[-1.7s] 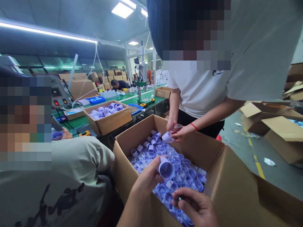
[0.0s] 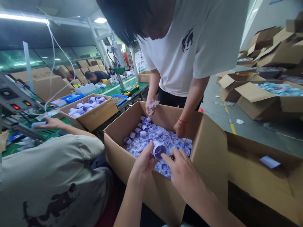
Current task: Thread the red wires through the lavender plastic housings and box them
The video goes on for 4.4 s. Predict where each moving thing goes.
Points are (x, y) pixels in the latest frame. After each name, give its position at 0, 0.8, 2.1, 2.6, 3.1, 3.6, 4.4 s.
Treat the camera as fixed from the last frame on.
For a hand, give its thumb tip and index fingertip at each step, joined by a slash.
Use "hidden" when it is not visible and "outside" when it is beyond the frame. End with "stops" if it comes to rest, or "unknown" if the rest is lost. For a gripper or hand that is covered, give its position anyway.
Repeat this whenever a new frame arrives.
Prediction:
lavender plastic housing: (159, 150) (164, 155) (171, 155) (171, 158) (173, 160) (170, 161) (179, 154)
left hand: (154, 139)/(157, 146) (161, 145)/(161, 150) (167, 145)/(170, 149) (170, 147)/(172, 148) (171, 150)/(171, 152) (170, 143)/(170, 148) (181, 159)/(180, 148)
right hand: (175, 163)/(161, 156) (170, 159)/(168, 164) (174, 158)/(173, 159) (176, 157)/(176, 160) (175, 157)/(167, 147) (170, 167)/(168, 142) (180, 162)/(179, 144)

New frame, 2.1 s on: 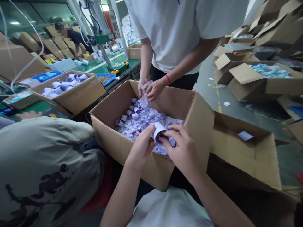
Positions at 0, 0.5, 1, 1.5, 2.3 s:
lavender plastic housing: (160, 132) (160, 135) (161, 137) (158, 137) (167, 131)
left hand: (156, 123)/(159, 127) (159, 125)/(161, 126) (159, 127)/(159, 130) (159, 120)/(159, 126) (169, 135)/(169, 125)
right hand: (162, 135)/(161, 136) (164, 134)/(164, 137) (163, 134)/(156, 125) (158, 144)/(156, 119) (168, 138)/(167, 120)

